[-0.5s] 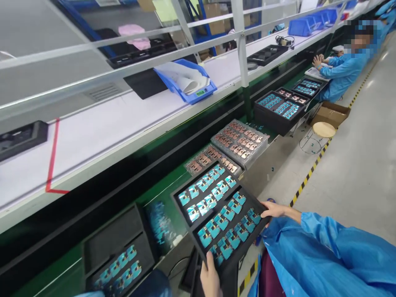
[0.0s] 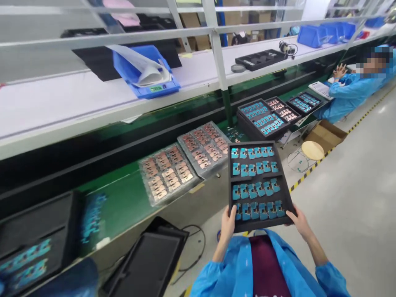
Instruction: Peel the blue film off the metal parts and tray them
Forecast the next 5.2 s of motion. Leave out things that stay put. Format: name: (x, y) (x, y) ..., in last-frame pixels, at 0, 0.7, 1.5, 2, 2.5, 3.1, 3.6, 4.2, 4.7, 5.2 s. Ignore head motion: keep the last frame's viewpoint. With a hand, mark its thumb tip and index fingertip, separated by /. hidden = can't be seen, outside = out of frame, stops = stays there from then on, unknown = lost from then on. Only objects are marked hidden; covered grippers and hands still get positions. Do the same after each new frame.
black tray filled with blue-filmed parts: (257, 185) (269, 119) (259, 114) (256, 111) stops
blue-filmed metal part: hidden hidden hidden hidden hidden hidden (252, 119) (277, 110) (276, 112) (273, 108)
left hand: (240, 203)/(240, 203) (258, 132)/(254, 131) (255, 127)/(250, 127) (259, 113)/(255, 112) (242, 122)/(241, 122) (238, 132)/(239, 131) (250, 119)/(248, 123) (270, 118)/(272, 115) (268, 116)/(271, 114) (266, 109)/(266, 108)
right hand: (283, 213)/(282, 206) (292, 126)/(291, 123) (281, 115)/(279, 115) (260, 109)/(260, 108) (268, 104)/(264, 105) (263, 122)/(259, 123) (255, 116)/(254, 118) (279, 110)/(279, 112) (278, 110)/(279, 113) (276, 106)/(277, 109)

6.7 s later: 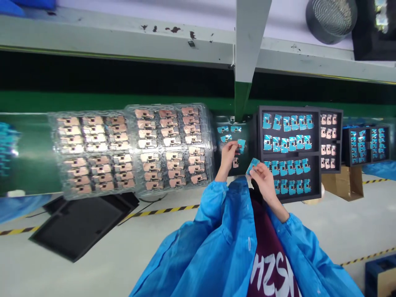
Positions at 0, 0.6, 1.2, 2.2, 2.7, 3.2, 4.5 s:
blue-filmed metal part: (252, 167) (250, 166) (265, 173) (279, 179) (286, 182) (279, 185) (292, 212)
blue-filmed metal part: (241, 145) (258, 160) (274, 167) (291, 176) (298, 181) (286, 181) (300, 212)
small bunch of blue-filmed metal parts: (228, 130) (228, 130) (230, 130) (226, 130) (226, 130) (226, 128) (232, 151)
left hand: (237, 145)/(240, 144) (233, 140)/(235, 139) (233, 136)/(235, 135) (229, 132)/(229, 134) (232, 136)/(233, 137) (229, 134)/(230, 130) (234, 155)/(231, 151)
right hand: (251, 170)/(254, 169) (256, 164)/(258, 168) (272, 173)/(272, 177) (286, 178)/(280, 179) (293, 183)/(287, 184) (286, 184)/(287, 184) (297, 215)/(296, 210)

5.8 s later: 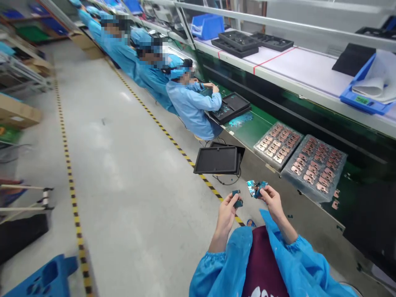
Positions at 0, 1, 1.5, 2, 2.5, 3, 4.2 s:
blue-filmed metal part: (254, 189) (230, 106) (224, 110) (226, 108) hidden hidden hidden
blue-filmed metal part: (262, 187) (232, 103) (227, 109) (228, 105) (237, 103) (233, 104) (240, 103)
small bunch of blue-filmed metal parts: (237, 199) (216, 128) (211, 118) (215, 111) (216, 111) (217, 126) (222, 131)
left hand: (239, 195)/(237, 195) (216, 124)/(216, 130) (212, 116)/(211, 119) (218, 114)/(218, 114) (217, 112)/(218, 113) (217, 126)/(216, 124) (222, 131)/(224, 131)
right hand: (262, 190)/(263, 192) (230, 103)/(232, 107) (224, 109)/(225, 111) (227, 105)/(228, 109) (236, 103)/(237, 104) (232, 104)/(235, 104) (239, 103)/(240, 101)

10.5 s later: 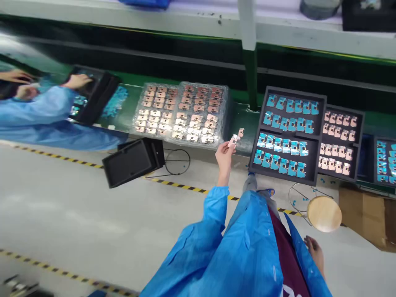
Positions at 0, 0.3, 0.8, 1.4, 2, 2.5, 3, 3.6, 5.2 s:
bare copper-coloured metal part: (234, 141) (250, 146) (267, 154) (267, 158) (286, 174) (316, 175) (273, 182) (124, 221) (77, 224)
left hand: (235, 143)/(232, 142) (239, 149)/(243, 145) (257, 147)/(266, 147) (266, 155)/(267, 152) (290, 169)/(285, 169) (317, 169)/(316, 171) (269, 183)/(271, 179) (119, 222)/(129, 209) unknown
right hand: (308, 227)/(306, 232) (304, 185)/(300, 178) (278, 151)/(278, 157) (270, 153)/(271, 155) (297, 171)/(286, 172) (326, 172)/(311, 174) (275, 178)/(270, 178) (112, 232)/(134, 218) (69, 221)/(86, 220)

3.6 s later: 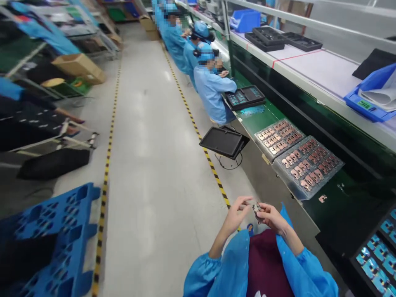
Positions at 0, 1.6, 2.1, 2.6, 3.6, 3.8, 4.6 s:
bare copper-coloured metal part: (257, 210) (199, 168) (154, 259) outside hidden hidden hidden
empty black tray: (222, 141) (222, 141) (223, 190) outside outside outside outside
right hand: (257, 215)/(254, 210) (199, 163)/(201, 168) (160, 254)/(156, 259) outside unknown

